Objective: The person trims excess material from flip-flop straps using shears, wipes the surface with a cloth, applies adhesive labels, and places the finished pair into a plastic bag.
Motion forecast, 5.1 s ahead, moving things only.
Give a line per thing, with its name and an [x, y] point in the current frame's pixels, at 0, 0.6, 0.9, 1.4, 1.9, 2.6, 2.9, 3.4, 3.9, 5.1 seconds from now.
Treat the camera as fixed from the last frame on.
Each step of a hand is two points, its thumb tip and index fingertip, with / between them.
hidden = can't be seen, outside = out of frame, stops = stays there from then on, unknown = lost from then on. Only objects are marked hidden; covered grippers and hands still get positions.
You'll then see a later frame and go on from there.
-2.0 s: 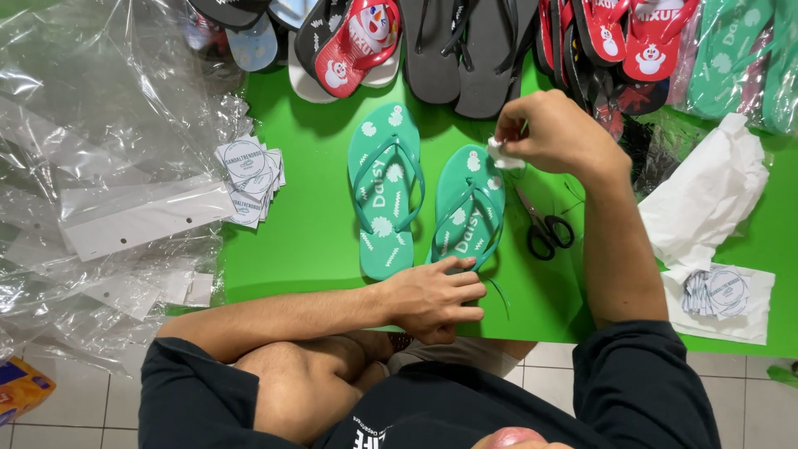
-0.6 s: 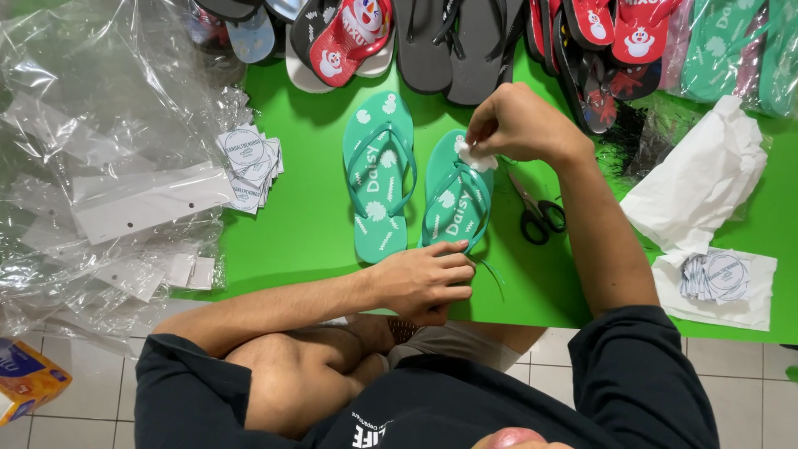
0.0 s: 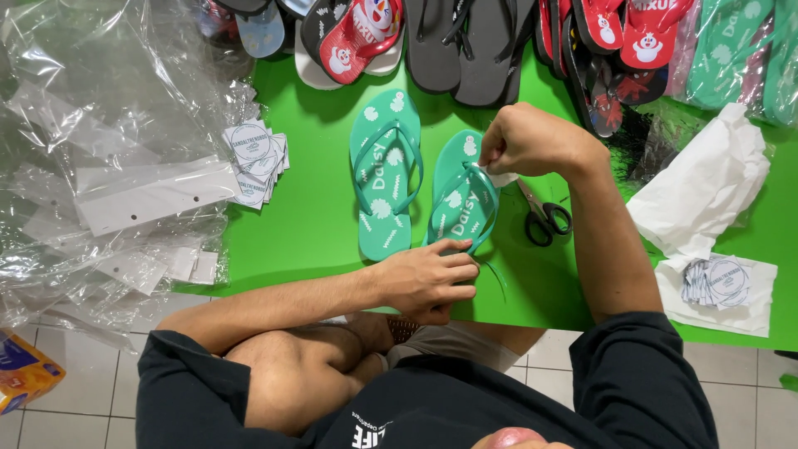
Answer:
small white tissue wad: [501, 177] [509, 186] [485, 206] hidden hidden [450, 202] [446, 207] [453, 196] [450, 237] [442, 225]
left hand: [445, 303]/[463, 293] [445, 303]/[461, 295] [446, 304]/[461, 294] [447, 303]/[466, 293] [444, 298]/[473, 287] [451, 300]/[464, 296] [451, 294]/[460, 294] [458, 303]/[458, 298] [456, 299]/[459, 298] [456, 310]/[449, 303]
right hand: [491, 166]/[481, 165] [501, 179]/[495, 178] [483, 197]/[496, 196] [474, 187]/[472, 195] [469, 187]/[463, 195] [461, 197]/[454, 200] [460, 202]/[458, 206] [468, 194]/[464, 195] [454, 230]/[448, 231] [459, 219]/[465, 224]

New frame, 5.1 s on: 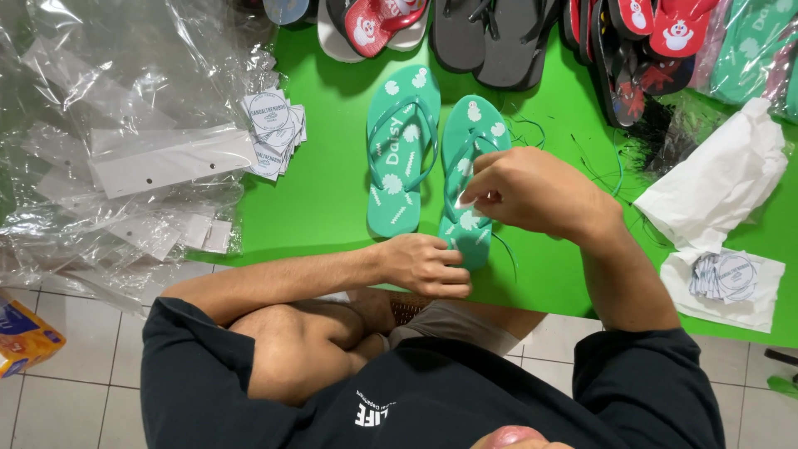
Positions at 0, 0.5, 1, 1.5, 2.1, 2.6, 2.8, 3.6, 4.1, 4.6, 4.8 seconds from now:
small white tissue wad: [464, 202] [470, 261] [481, 247] [509, 240] [576, 155] [576, 152] [576, 150] [592, 151] stops
white header card with holes: [171, 163] [171, 163] [171, 163] [171, 163] [171, 163] [171, 163] [174, 162] [186, 155] [171, 122] [153, 119] [187, 117]
left hand: [468, 291]/[460, 284] [469, 294]/[455, 287] [471, 286]/[455, 282] [474, 282]/[461, 280] [480, 284]/[477, 267] [346, 149]/[345, 136] [268, 151]/[251, 117] [234, 155]/[234, 140] [161, 118]/[164, 109] [153, 143]/[170, 134] [183, 137]/[198, 128]
right hand: [477, 200]/[484, 205] [472, 259]/[464, 265] [494, 250]/[494, 255] [524, 244]/[513, 251] [584, 165]/[572, 159] [573, 159]/[579, 161] [567, 154]/[575, 156] [513, 164]/[508, 162] [503, 164]/[501, 163] [435, 132]/[438, 135] [349, 89]/[336, 77]

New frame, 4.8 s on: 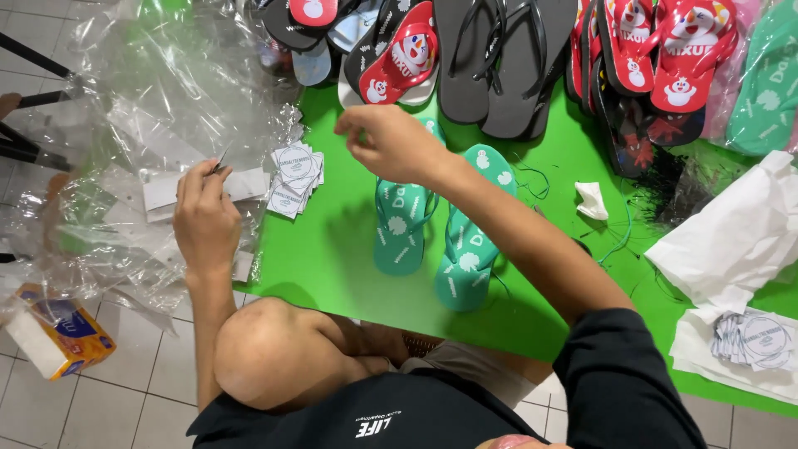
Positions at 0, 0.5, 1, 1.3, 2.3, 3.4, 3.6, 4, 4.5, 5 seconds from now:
clear plastic bag: [190, 106] [190, 110] [203, 108] [262, 98] [469, 88] [460, 85] stops
white header card with holes: [218, 166] [215, 167] [209, 172] [187, 189] [194, 192] stops
left hand: [214, 183]/[226, 175] [251, 187]/[224, 168] [217, 188]/[216, 178] [234, 202]/[230, 205] [396, 201]/[401, 176] [450, 227]/[451, 221] [455, 229]/[458, 223] [452, 226]/[451, 219] [448, 220]/[449, 218] [444, 233]/[442, 229]
right hand: [353, 145]/[343, 135] [276, 134]/[259, 121] [249, 96]/[211, 96] [370, 30]/outside [601, 106]/[588, 92] [592, 238]/[604, 235] [596, 240]/[609, 236] [588, 231]/[605, 233] [654, 226]/[647, 216] [618, 299]/[635, 306]

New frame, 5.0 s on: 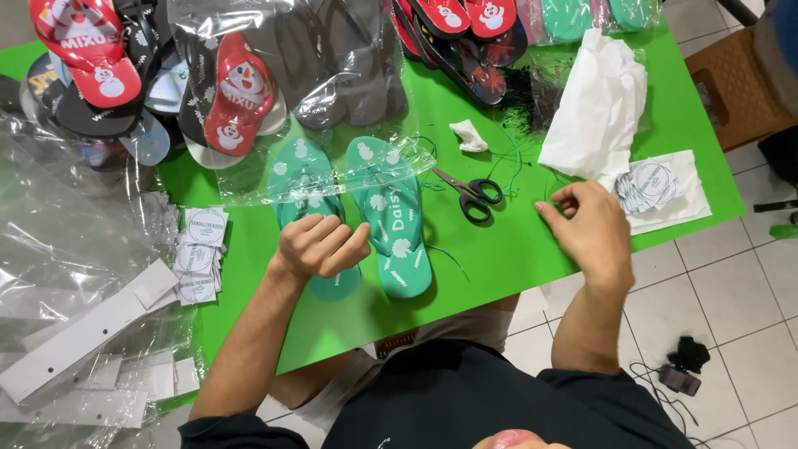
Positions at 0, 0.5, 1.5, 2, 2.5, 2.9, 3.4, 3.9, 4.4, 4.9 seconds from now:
thin black string fastener: [546, 202] [543, 218] [394, 203] [411, 211] [418, 182] [416, 184] [404, 199] [391, 225] [392, 227] hidden
left hand: [364, 233]/[361, 230] [365, 232]/[362, 230] [370, 237]/[358, 213] [391, 260]/[372, 232] [363, 245]/[349, 209] [369, 226]/[354, 200] [364, 222]/[359, 219] [375, 224]/[372, 220] [380, 233]/[375, 229] [323, 215]/[311, 226]
right hand: [540, 207]/[555, 206] [544, 217]/[547, 222] [408, 193]/[411, 201] [429, 199]/[421, 206] [444, 170]/[437, 176] [437, 169]/[432, 176] [429, 181]/[424, 190] [401, 225]/[395, 219] [397, 219]/[395, 221] [405, 202]/[407, 205]

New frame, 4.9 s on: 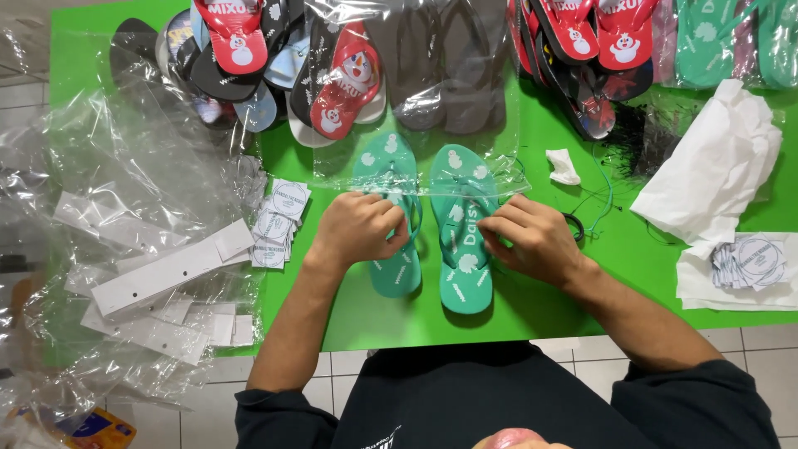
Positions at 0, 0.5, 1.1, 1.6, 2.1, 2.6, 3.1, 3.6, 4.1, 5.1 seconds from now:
green Daisy flip-flop (left foot): [388, 213] [413, 222] stops
left hand: [399, 219]/[385, 227] [433, 225]/[430, 225] [431, 220]/[426, 225] [450, 226]/[461, 230] [459, 231]/[461, 233] stops
right hand: [482, 226]/[484, 229] [480, 219]/[476, 223] [476, 229]/[473, 230] [472, 231]/[472, 227] [468, 238]/[474, 234] [468, 238]/[478, 232] [465, 242]/[486, 234] [467, 242]/[487, 233] [466, 240]/[485, 234] [477, 235]/[514, 236]

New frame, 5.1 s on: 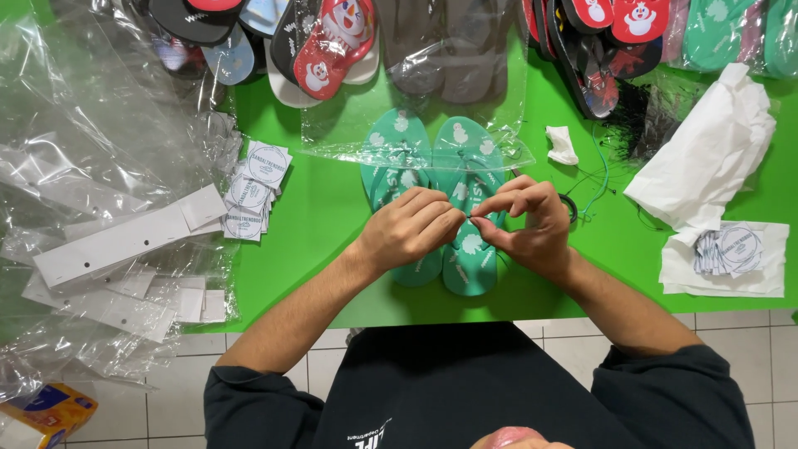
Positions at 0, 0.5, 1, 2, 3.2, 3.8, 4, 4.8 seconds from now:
clear plastic bag: [414, 71] [414, 71] [414, 71] [414, 71] [414, 71] [414, 71] [414, 71] [429, 83]
thin black string fastener: [469, 216] [473, 216] [473, 213] [469, 209] [467, 208] [466, 204] [466, 196] hidden
left hand: [458, 213]/[456, 215] [460, 213]/[459, 216] [465, 207]/[463, 212] [465, 209]/[424, 208] [463, 210]/[416, 217] [464, 205]/[417, 219] [459, 203]/[417, 212] [353, 144]/[330, 173]
right hand: [473, 215]/[513, 218] [472, 212]/[514, 231] [479, 210]/[522, 225] [471, 209]/[509, 224] [470, 209]/[521, 220] [472, 208]/[515, 218] [473, 206]/[524, 208] [542, 153]/[531, 154]

